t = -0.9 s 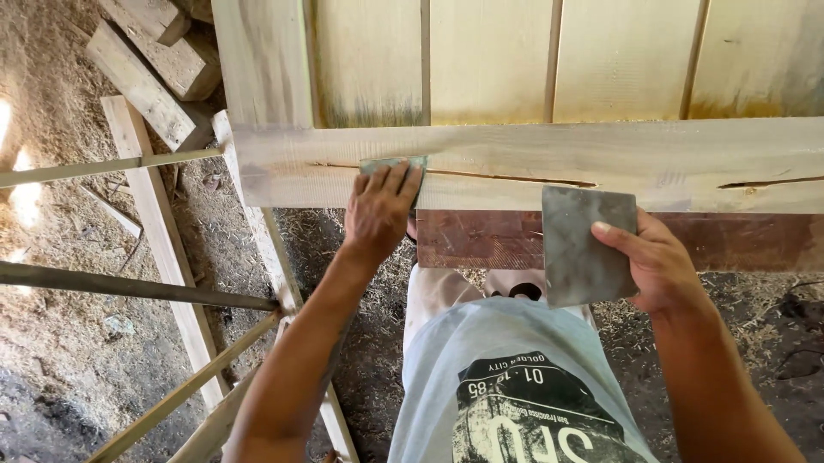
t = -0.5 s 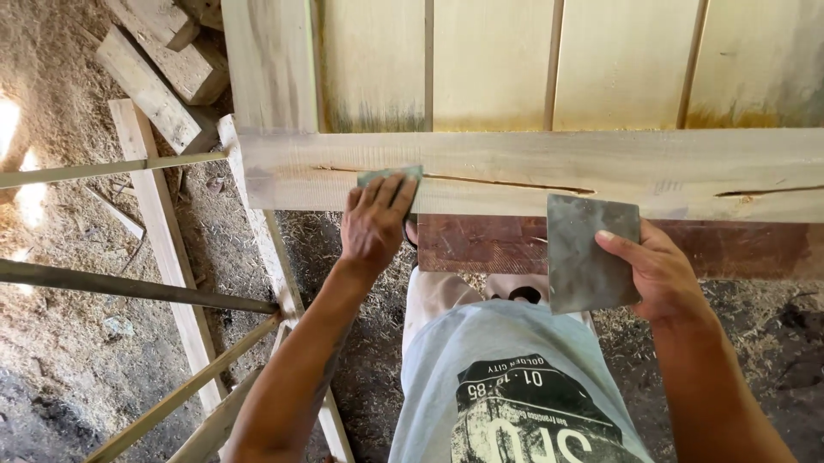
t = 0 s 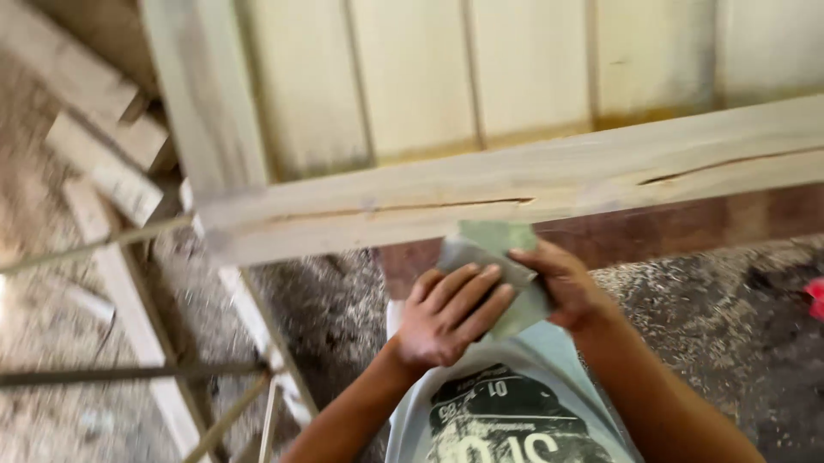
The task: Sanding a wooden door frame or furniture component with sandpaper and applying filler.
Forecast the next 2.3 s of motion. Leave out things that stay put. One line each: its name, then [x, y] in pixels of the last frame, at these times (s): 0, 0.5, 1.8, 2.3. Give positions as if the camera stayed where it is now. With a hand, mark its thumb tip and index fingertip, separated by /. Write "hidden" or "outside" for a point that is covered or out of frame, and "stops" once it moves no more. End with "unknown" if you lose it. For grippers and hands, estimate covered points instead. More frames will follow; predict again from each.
small dark metal scraper: [482, 269] [457, 290] [641, 323] outside
large gray metal scraper plate: [511, 273] [509, 299] [793, 428] outside
left hand: [484, 315]/[503, 286] [456, 322]/[475, 313] [619, 325]/[666, 322] outside
right hand: [521, 250]/[504, 233] [524, 279]/[507, 256] outside outside

